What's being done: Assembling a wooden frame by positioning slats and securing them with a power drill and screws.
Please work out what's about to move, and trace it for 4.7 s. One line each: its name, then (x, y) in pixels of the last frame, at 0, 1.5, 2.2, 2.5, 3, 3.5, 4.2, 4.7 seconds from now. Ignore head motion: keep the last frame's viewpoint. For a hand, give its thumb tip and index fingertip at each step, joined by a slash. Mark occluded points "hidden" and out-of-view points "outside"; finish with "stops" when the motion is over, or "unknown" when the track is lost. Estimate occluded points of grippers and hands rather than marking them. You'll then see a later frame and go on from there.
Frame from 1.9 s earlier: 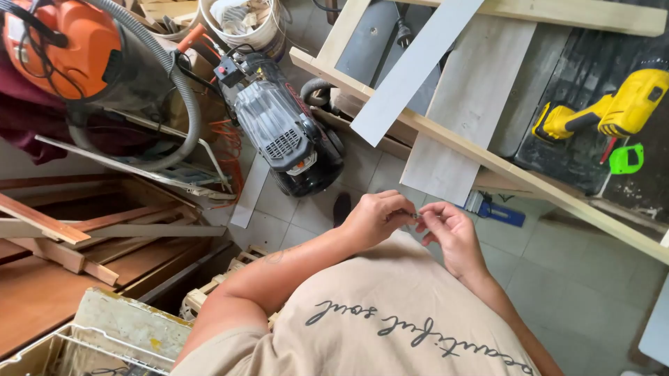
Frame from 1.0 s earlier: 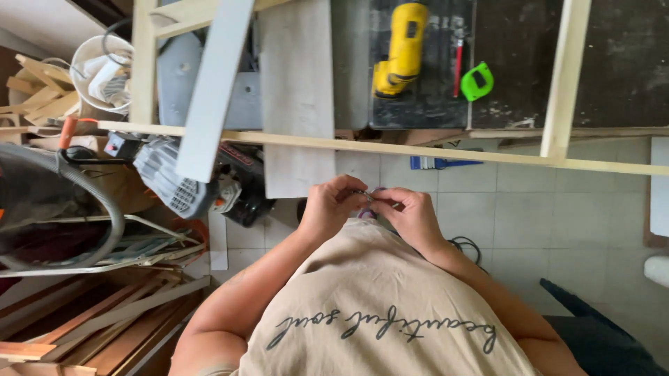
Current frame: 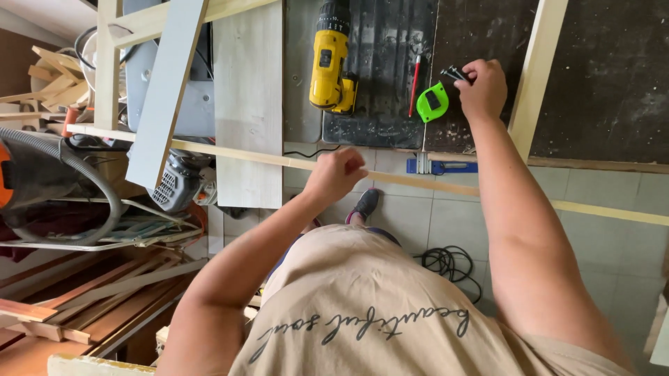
red pencil: (414, 86) (246, 159) (114, 178) (143, 173) (221, 131) (385, 95) (385, 83) (385, 83)
wooden frame: (541, 63) (518, 113) (573, 9) (567, 28) (555, 26) stops
narrow white board: (172, 73) (172, 73) (190, 48) (198, 24) (194, 36) stops
left hand: (366, 170)/(361, 168) (261, 189)/(251, 152) (178, 181)/(146, 175) (208, 188)/(173, 175) (262, 180)/(245, 159) (392, 139)/(390, 112) (375, 141)/(367, 124) (363, 103)/(333, 75)
right hand: (458, 79)/(464, 72) (480, 176)/(473, 183) (501, 162)/(487, 167) (495, 164)/(485, 174) (412, 228)/(414, 232) (412, 315)/(410, 318) (492, 294)/(487, 291) (403, 79)/(410, 65)

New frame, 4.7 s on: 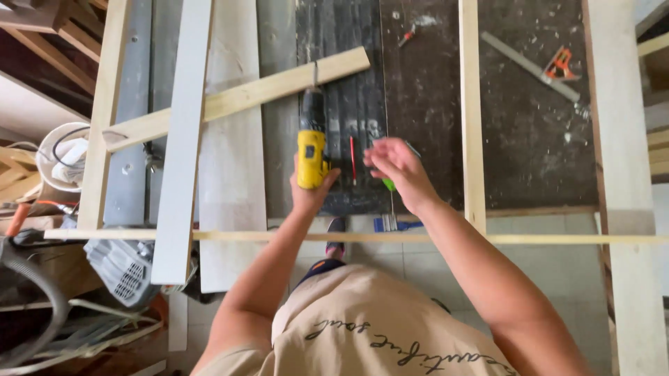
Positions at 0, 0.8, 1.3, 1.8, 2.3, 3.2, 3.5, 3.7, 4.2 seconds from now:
yellow cordless drill: (311, 153) (309, 165) (299, 170) (256, 163) (256, 172) (360, 210) (416, 255) (429, 267) (442, 287)
silver screwdriver bit: (316, 74) (373, 78) (359, 99) (333, 141) stops
drill bit with orange collar: (407, 37) (407, 37) (407, 37) (407, 37) (417, 34) (436, 125) (477, 152) (493, 157) (503, 158)
left hand: (338, 174)/(310, 153) (364, 193)/(361, 197) (327, 204)/(327, 184) (292, 199)/(290, 182) (288, 205)/(290, 186) (381, 239)/(386, 213) (408, 244)/(411, 257) (416, 236)/(419, 239) (425, 238)/(413, 242)
right hand: (372, 155)/(375, 144) (343, 115)/(342, 85) (358, 97)/(354, 93) (329, 132)/(340, 131) (419, 43)/(427, 39) (423, 129)/(422, 125) (490, 130)/(463, 140) (507, 128)/(479, 142) (495, 142)/(474, 162)

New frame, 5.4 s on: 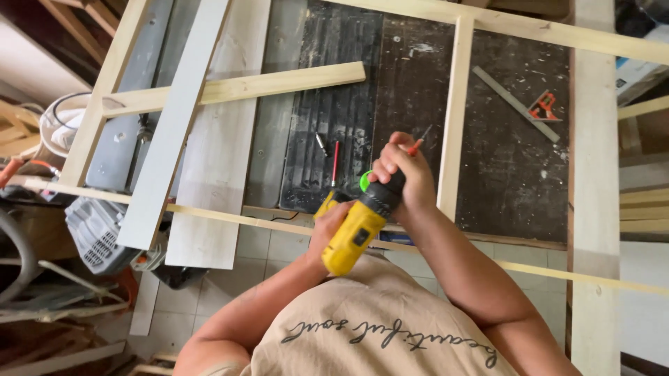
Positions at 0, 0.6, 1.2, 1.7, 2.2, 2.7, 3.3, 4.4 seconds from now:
yellow cordless drill: (359, 230) (330, 146) (359, 86) (366, 88) (387, 134) (387, 134) (387, 134) hidden
drill bit with orange collar: (416, 145) (369, 73) (375, 21) (385, 26) hidden hidden hidden hidden
left hand: (365, 232)/(361, 208) (329, 143)/(333, 149) (366, 112)/(352, 91) (365, 110)/(358, 107) (329, 114)/(325, 107) (440, 257)/(450, 245) (480, 333)/(483, 333) outside
right hand: (387, 147)/(395, 143) (386, 142)/(389, 147) (406, 246)/(405, 251) (413, 279)/(410, 281) (441, 362)/(437, 365) outside outside outside

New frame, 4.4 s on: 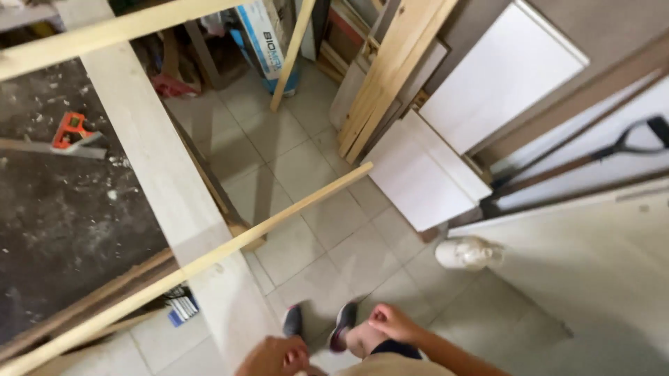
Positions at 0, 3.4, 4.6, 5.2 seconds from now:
long loose wooden slat: hidden (328, 312) outside outside
left hand: (309, 356)/(310, 358) outside outside outside
right hand: (370, 328)/(372, 327) (422, 238)/(406, 226) (343, 292)/(336, 278) (316, 298)/(325, 285)

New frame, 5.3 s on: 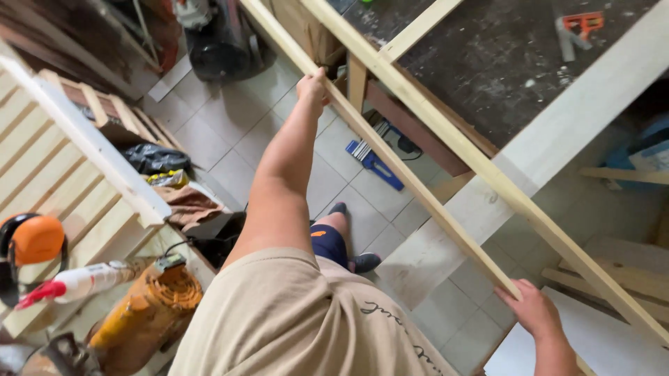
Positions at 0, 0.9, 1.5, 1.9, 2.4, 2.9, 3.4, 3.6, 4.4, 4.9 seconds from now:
long loose wooden slat: (397, 165) (402, 132) (390, 88) (373, 59) outside outside outside outside outside outside
left hand: (323, 66)/(326, 75) (313, 42)/(316, 42) (322, 40)/(321, 39) (279, 35)/(282, 39) outside outside outside outside outside outside
right hand: (496, 287)/(502, 290) (471, 209)/(490, 195) (446, 153)/(463, 134) (383, 93)/(402, 60) outside outside outside outside outside outside

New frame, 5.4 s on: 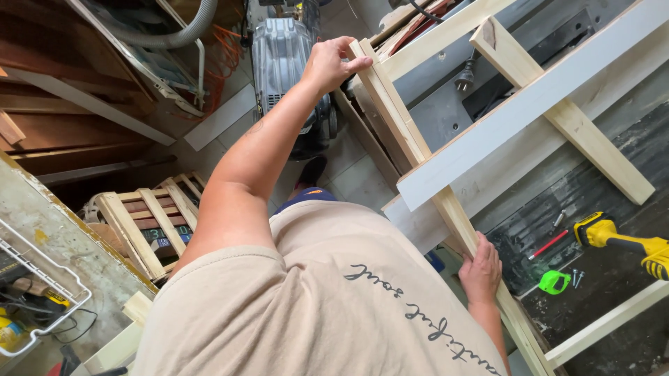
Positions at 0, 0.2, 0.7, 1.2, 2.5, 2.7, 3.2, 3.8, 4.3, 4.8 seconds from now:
long loose wooden slat: (460, 232) (460, 230) (461, 234) (474, 244) (484, 248) (496, 263) (478, 248) (477, 240) (477, 241) (497, 268)
left hand: (371, 59)/(352, 38) (374, 62)/(362, 46) (369, 44)/(365, 44) (376, 52)/(373, 57) (381, 67)/(375, 71) (382, 66)/(377, 71) (378, 64)/(373, 71) (366, 83)/(374, 68) (381, 89)/(384, 57) (360, 94)/(374, 67)
right hand: (468, 257)/(479, 234) (464, 253)/(479, 236) (462, 249)/(480, 238) (470, 256)/(485, 243) (473, 255)/(499, 241) (445, 198)/(477, 185) (395, 144)/(414, 132) (397, 142)/(414, 131) (395, 142)/(414, 132) (388, 143)/(406, 126)

